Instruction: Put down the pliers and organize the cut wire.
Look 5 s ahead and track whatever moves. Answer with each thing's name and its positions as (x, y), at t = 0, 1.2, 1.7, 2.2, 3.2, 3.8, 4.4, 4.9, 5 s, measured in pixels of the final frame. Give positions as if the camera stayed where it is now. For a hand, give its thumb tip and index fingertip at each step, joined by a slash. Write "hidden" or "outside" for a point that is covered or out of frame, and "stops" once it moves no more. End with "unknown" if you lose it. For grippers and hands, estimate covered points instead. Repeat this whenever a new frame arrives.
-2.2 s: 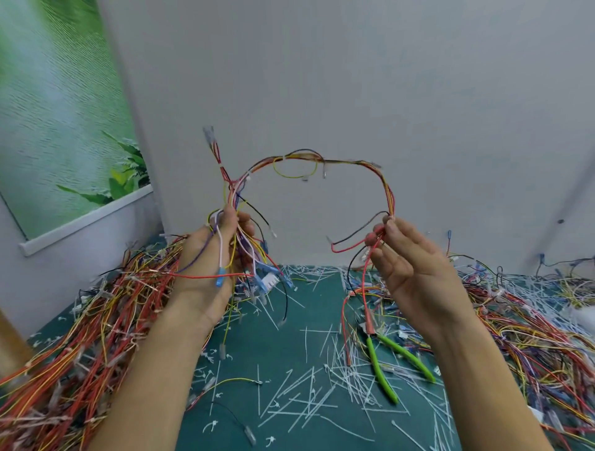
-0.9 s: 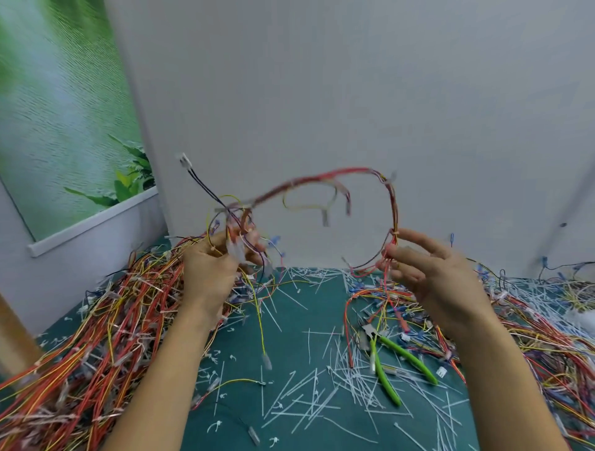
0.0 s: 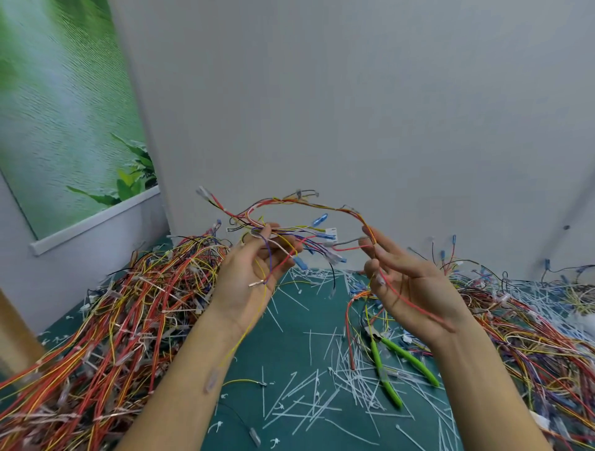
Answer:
multicolored wire harness: (302, 202) (326, 213) (303, 159) (294, 168) (350, 158) (337, 188) (320, 209) (323, 237) (317, 264)
left hand: (270, 230)/(282, 229) (281, 231)/(287, 230) (265, 232)/(278, 248) (274, 246)/(270, 263) (279, 234)/(303, 245) (296, 250)/(294, 252) (246, 230)/(244, 217) (255, 242)/(258, 220) (249, 244)/(257, 220)
right hand: (373, 257)/(357, 232) (385, 249)/(378, 224) (385, 241)/(375, 223) (374, 239)/(374, 232) (378, 247)/(372, 239) (375, 251)/(367, 237) (415, 262)/(410, 230) (421, 237)/(410, 225) (420, 240)/(411, 225)

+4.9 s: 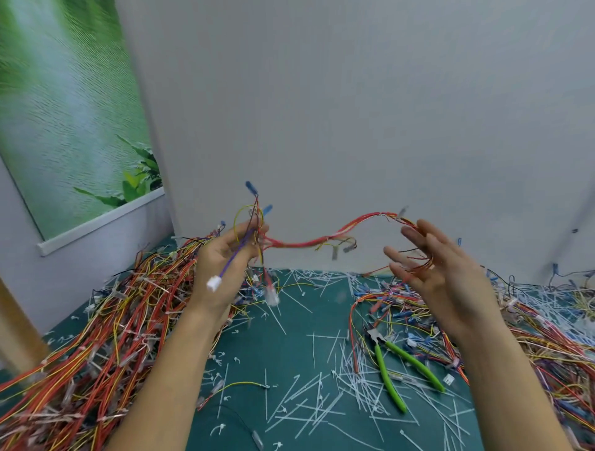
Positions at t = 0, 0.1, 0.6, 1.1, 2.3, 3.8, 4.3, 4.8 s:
multicolored wire harness: (327, 239) (321, 266) (326, 244) (327, 240) (338, 174) (468, 354) (453, 339) hidden
left hand: (258, 244)/(262, 222) (252, 246)/(261, 221) (252, 235)/(238, 202) (246, 237)/(244, 222) (276, 249)/(267, 218) (491, 423)/(455, 416) (190, 284)/(177, 269) (249, 216)/(243, 237)
right hand: (426, 240)/(415, 227) (425, 243)/(416, 227) (412, 248)/(421, 225) (405, 249)/(407, 231) (371, 257)/(349, 261) (422, 264)/(416, 251) (408, 286)/(405, 278) (301, 244)/(301, 255)

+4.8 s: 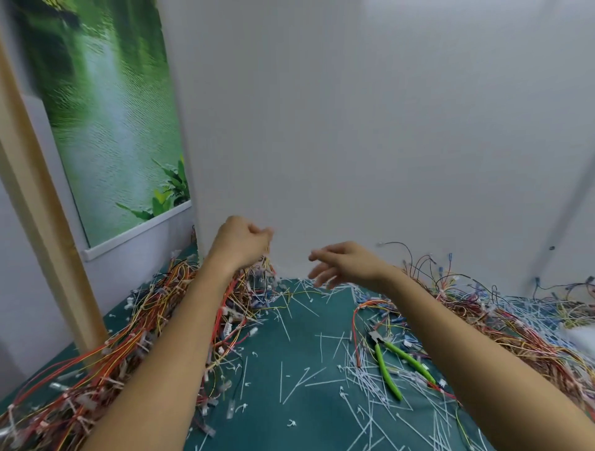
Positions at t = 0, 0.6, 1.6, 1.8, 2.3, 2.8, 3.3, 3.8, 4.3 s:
multicolored wire harness: (226, 298) (314, 280) (307, 272) (313, 255) (313, 236) (318, 272) (329, 226) (316, 277) (348, 222)
left hand: (272, 229)/(266, 246) (270, 261)/(262, 250) (252, 255)/(249, 265) (247, 256)/(247, 261) (250, 260)/(244, 257) (281, 251)/(279, 258) (242, 253)/(245, 250) (252, 244)/(260, 240) (220, 241)/(223, 242)
right hand: (313, 253)/(312, 263) (291, 268)/(291, 272) (307, 281)/(304, 289) (310, 258)/(305, 265) (317, 232)/(307, 237) (311, 267)/(309, 277) (327, 224)/(318, 229) (311, 277)/(306, 292) (352, 219)/(339, 227)

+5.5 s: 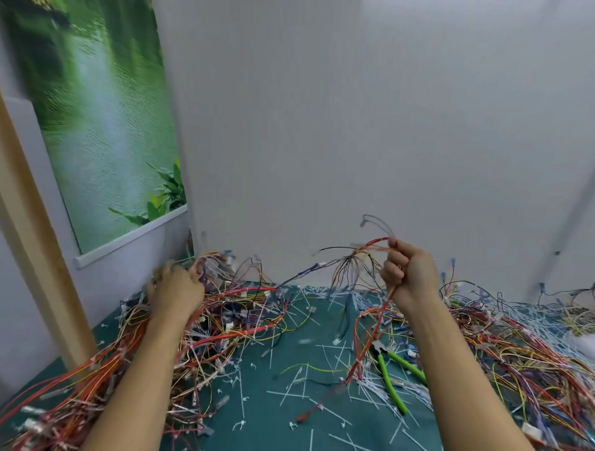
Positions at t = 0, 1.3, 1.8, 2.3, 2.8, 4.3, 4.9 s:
multicolored wire harness: (383, 241) (375, 249) (385, 236) (358, 265) (349, 291) (370, 294) (360, 303)
left hand: (189, 270)/(179, 273) (296, 292)/(297, 292) (262, 278)/(266, 283) (294, 236)/(314, 238) (295, 240)/(309, 229) (332, 247)/(344, 254) (325, 252)/(335, 253)
right hand: (393, 245)/(393, 242) (385, 261)/(378, 260) (389, 252)/(385, 247) (366, 270)/(351, 275) (355, 295)/(348, 302) (356, 254)/(350, 262) (351, 252)/(345, 261)

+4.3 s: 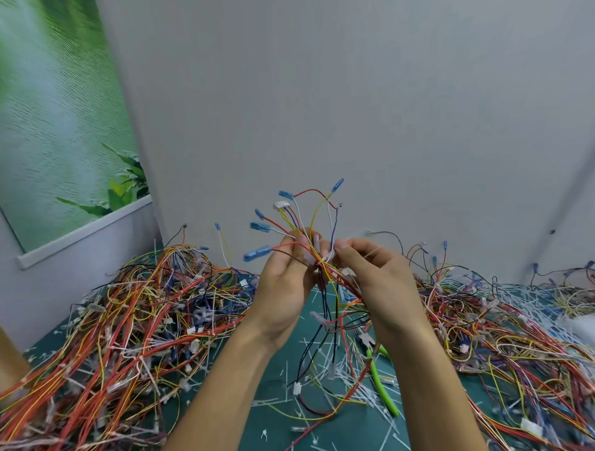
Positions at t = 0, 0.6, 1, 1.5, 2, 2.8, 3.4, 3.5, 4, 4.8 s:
multicolored wire harness: (355, 291) (344, 301) (351, 305) (350, 314) (333, 282) (358, 280) (366, 272) (368, 272) (357, 268) (347, 286)
left hand: (308, 237)/(323, 244) (302, 242)/(313, 243) (307, 241)/(314, 244) (314, 241)/(316, 243) (269, 228)/(279, 234) (325, 250)/(324, 239) (291, 237)/(316, 254) (289, 241)/(313, 259) (307, 238)/(325, 253) (298, 252)/(314, 250)
right hand: (338, 243)/(332, 253) (332, 241)/(325, 252) (338, 244)/(332, 253) (336, 248)/(335, 255) (312, 277)/(309, 256) (342, 242)/(331, 249) (361, 241)/(352, 243) (363, 239)/(356, 241) (331, 261)/(320, 256) (336, 251)/(329, 251)

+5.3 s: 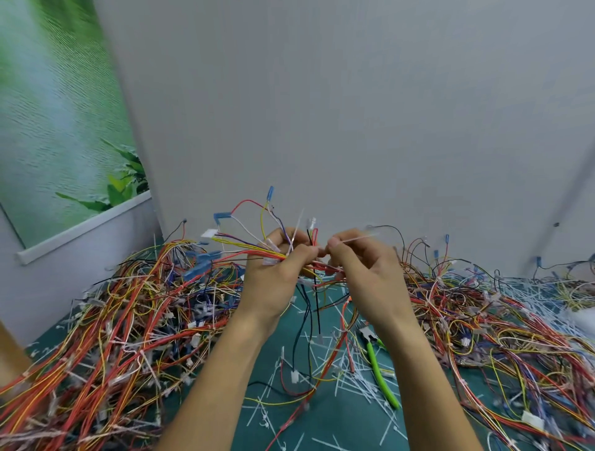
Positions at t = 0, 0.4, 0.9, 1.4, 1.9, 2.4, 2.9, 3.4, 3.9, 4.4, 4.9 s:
multicolored wire harness: (339, 274) (336, 275) (339, 278) (350, 281) (352, 279) (353, 279) (351, 281) (338, 264) (341, 258) (336, 267) (338, 271)
left hand: (317, 247)/(309, 245) (316, 247)/(310, 247) (318, 246)/(315, 247) (308, 243)/(307, 235) (342, 268)/(325, 235) (341, 270)/(328, 239) (330, 265)/(320, 237) (299, 233)/(293, 220) (323, 249)/(326, 249) (335, 252)/(330, 257) (336, 261)/(333, 266)
right hand: (331, 241)/(323, 253) (332, 239)/(322, 255) (330, 242)/(321, 259) (332, 251)/(325, 250) (336, 253)/(337, 236) (338, 250)/(351, 231) (344, 244)/(347, 230) (333, 261)/(309, 256) (342, 253)/(340, 238) (330, 255)/(328, 245) (337, 254)/(338, 268)

